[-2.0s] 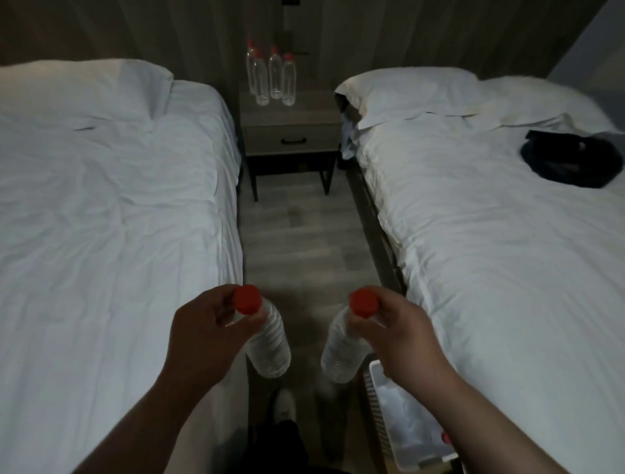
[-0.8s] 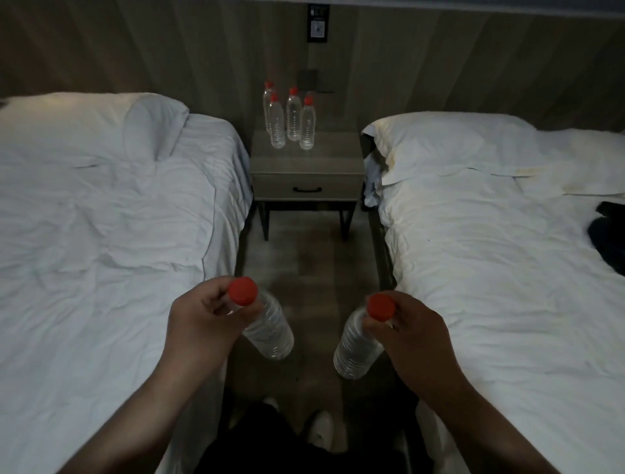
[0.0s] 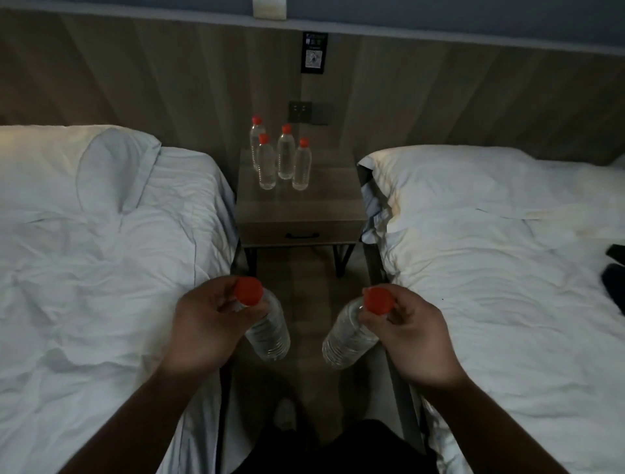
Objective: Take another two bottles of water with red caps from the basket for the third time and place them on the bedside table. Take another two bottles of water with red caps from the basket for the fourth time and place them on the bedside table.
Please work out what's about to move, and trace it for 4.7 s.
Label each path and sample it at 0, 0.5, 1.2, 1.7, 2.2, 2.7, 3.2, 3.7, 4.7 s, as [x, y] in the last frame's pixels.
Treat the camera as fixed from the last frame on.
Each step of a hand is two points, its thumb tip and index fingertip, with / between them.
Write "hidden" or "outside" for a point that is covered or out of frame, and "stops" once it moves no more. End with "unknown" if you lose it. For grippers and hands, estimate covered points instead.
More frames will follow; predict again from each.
red-capped water bottle: [264, 322] [316, 240] [289, 183] [254, 158] [253, 169] stops
red-capped water bottle: [353, 331] [393, 254] [348, 176] [303, 157] [288, 165] [288, 176] stops
left hand: [267, 306]/[261, 290] [323, 223]/[318, 211] [288, 160]/[278, 155] [257, 146]/[249, 134] [255, 159]/[247, 153] [258, 165]/[248, 157] [261, 167]/[253, 158] [249, 172]/[254, 173] [382, 193]/[380, 200]
right hand: [359, 315]/[364, 300] [399, 239]/[400, 227] [345, 163]/[349, 148] [298, 148]/[302, 136] [286, 158]/[289, 151] [283, 175]/[286, 163] [280, 165]/[281, 167] [301, 164]/[301, 160] [437, 231]/[431, 231]

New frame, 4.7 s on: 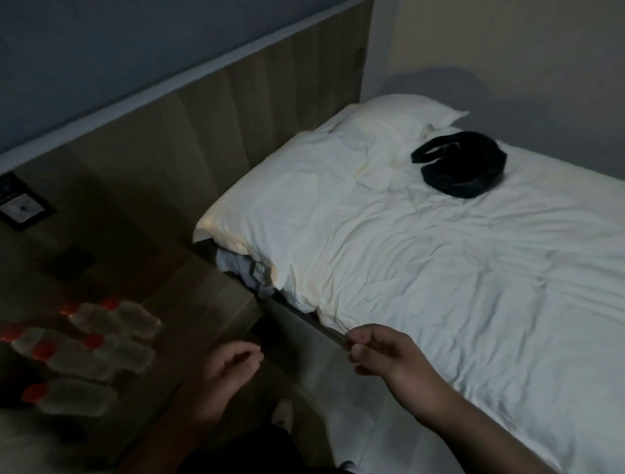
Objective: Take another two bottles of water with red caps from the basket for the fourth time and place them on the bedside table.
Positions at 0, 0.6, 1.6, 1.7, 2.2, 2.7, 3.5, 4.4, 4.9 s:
left hand: [264, 367]/[264, 349] [457, 353]/[461, 349] outside outside outside unknown
right hand: [353, 350]/[345, 345] [540, 442]/[542, 435] unknown

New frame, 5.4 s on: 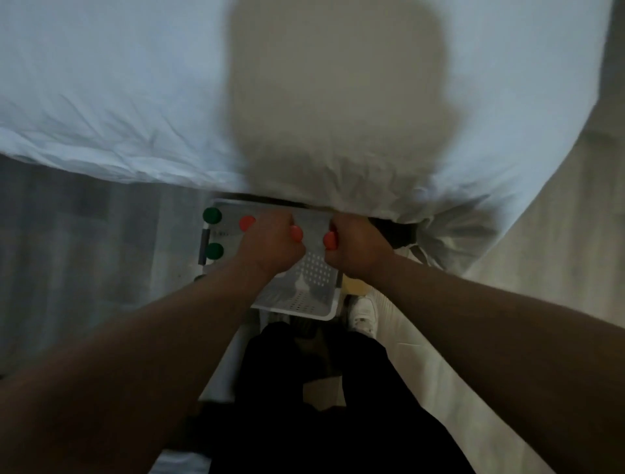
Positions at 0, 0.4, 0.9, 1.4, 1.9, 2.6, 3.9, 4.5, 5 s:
red-capped water bottle: [296, 246] [259, 272] [248, 281] [309, 271] [346, 262] [329, 260] [369, 264] [369, 264] [389, 269]
red-capped water bottle: [327, 246] [317, 255] [294, 252] [332, 242] [371, 235] [364, 243] [380, 241] [399, 245] [394, 239]
white plastic basket: [273, 262] [253, 264] [241, 260] [269, 260] [313, 264] [311, 263] [327, 264] [353, 263] [345, 260]
left hand: [295, 240]/[290, 231] [267, 273]/[255, 270] [266, 286]/[257, 284] [322, 279]/[316, 276] [352, 269]/[344, 270] [330, 275]/[319, 273] [259, 249]/[267, 255] [299, 242]/[303, 250] [383, 278]/[382, 257]
right hand: [328, 242]/[336, 243] [328, 269]/[333, 255] [302, 259]/[308, 250] [338, 251]/[341, 242] [386, 244]/[396, 236] [377, 243]/[381, 236] [385, 248]/[390, 242] [408, 254]/[412, 247] [407, 249]/[410, 239]

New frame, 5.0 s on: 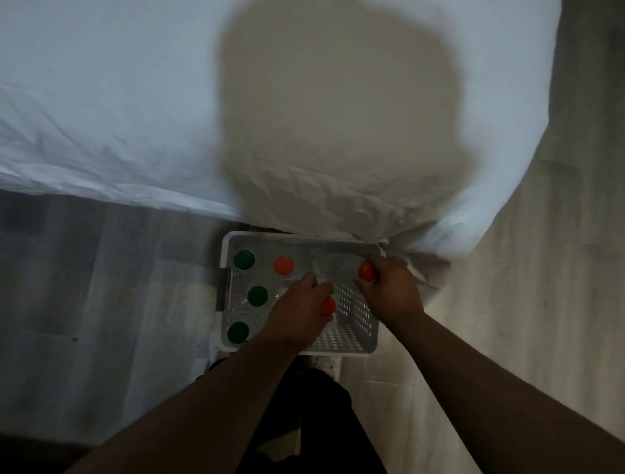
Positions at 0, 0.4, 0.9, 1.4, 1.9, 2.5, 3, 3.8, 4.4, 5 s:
red-capped water bottle: [325, 305] [311, 311] hidden hidden hidden hidden hidden hidden hidden hidden
red-capped water bottle: [347, 267] [354, 277] [347, 374] hidden hidden hidden hidden hidden hidden outside
left hand: [332, 312]/[332, 287] [324, 313]/[312, 303] unknown
right hand: [358, 278]/[363, 268] [360, 294]/[364, 288] unknown

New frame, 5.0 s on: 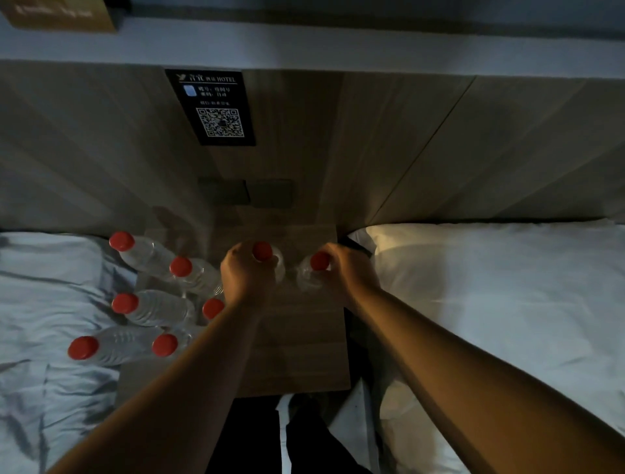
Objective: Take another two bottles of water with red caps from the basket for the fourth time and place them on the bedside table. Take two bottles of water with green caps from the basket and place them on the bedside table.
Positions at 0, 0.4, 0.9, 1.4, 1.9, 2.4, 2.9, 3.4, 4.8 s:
left hand: [273, 255]/[265, 247] [270, 247]/[262, 238] [242, 310]/[249, 301] [179, 429]/[197, 395] outside unknown
right hand: [311, 265]/[317, 256] [306, 256]/[312, 252] [331, 319]/[328, 302] outside outside unknown

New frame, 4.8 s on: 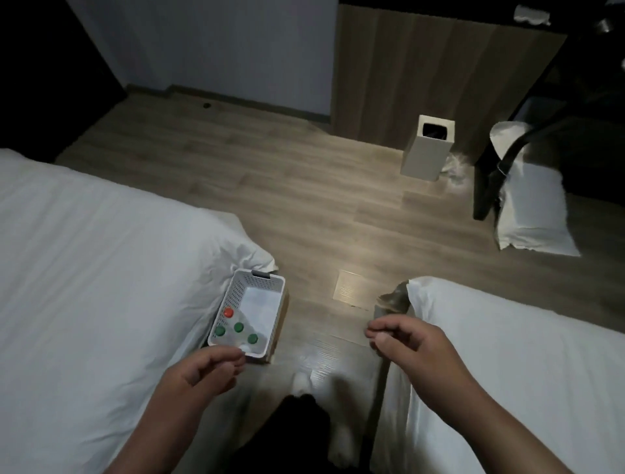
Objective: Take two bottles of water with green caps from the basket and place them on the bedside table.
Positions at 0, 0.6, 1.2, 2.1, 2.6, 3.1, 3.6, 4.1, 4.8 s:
green-capped water bottle: [254, 340] [254, 340] [254, 340] [254, 340] [254, 340] [260, 335] [257, 323] [287, 316] outside
green-capped water bottle: [241, 331] [241, 331] [241, 331] [241, 331] [241, 331] [251, 323] [237, 300] [240, 277] outside
left hand: [229, 371]/[240, 360] [234, 197]/[238, 192] [206, 155]/[208, 161] [296, 286]/[292, 287] [255, 319]/[254, 317] [259, 327]/[251, 332] [257, 310]/[255, 316] [277, 301]/[285, 313] outside
right hand: [374, 338]/[367, 329] [308, 179]/[300, 174] [278, 122]/[269, 118] [271, 219]/[268, 223] [251, 306]/[241, 311] [250, 322]/[246, 323] [238, 297]/[223, 302] [234, 272]/[222, 268] outside

